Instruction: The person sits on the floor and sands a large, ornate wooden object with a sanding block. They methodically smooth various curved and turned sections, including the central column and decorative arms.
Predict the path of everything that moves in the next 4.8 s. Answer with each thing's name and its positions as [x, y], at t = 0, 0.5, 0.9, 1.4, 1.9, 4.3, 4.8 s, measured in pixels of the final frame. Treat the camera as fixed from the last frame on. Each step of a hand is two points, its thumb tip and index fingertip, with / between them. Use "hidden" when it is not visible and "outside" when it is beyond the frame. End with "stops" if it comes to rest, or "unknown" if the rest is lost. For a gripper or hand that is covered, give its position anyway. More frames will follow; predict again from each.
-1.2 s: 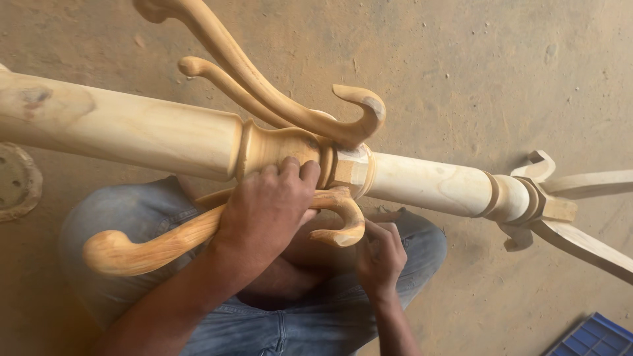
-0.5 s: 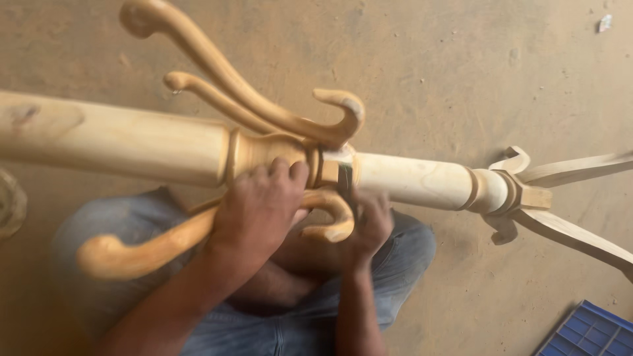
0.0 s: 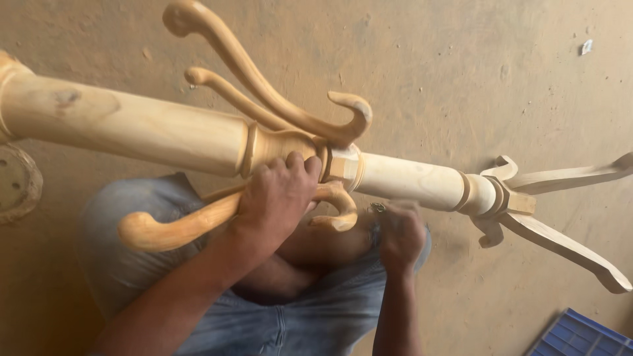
wooden coat stand: [339, 166] [343, 167] [342, 164] [340, 176] [344, 156] [356, 185] [353, 188]
small folded sandpaper piece: [379, 209] [347, 191] [349, 190] [377, 224] [360, 190] [364, 218] [365, 222]
left hand: [308, 202]/[298, 173] [303, 182]/[302, 184] [296, 181]/[291, 185] [298, 206]/[289, 198] [279, 212]/[256, 203] [284, 233]/[274, 236] [269, 237]/[260, 238]
right hand: [372, 200]/[374, 196] [364, 192]/[367, 190] [361, 201]/[368, 206] [378, 207]/[383, 200] [387, 188]/[370, 180] [369, 216]/[377, 207] [380, 217]/[375, 211]

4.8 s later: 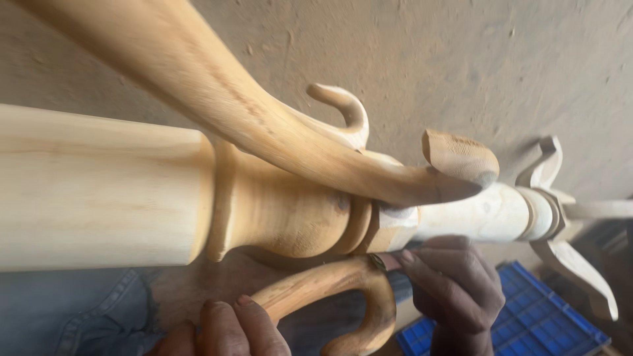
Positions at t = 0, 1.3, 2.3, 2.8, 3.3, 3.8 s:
wooden coat stand: [384, 223] [343, 198] [376, 214] [370, 218] [360, 204] [347, 214]
small folded sandpaper piece: [386, 261] hidden [395, 190] [402, 138] [427, 125] hidden
left hand: [252, 287]/[238, 292] [240, 267]/[196, 264] [276, 265]/[248, 265] [292, 261]/[262, 260] [331, 259]/[281, 248] [328, 273]/[271, 258]
right hand: [407, 254]/[405, 255] [359, 236]/[358, 241] [417, 216]/[390, 181] [431, 189]/[412, 154] [458, 176]/[447, 156] [462, 180]/[467, 173]

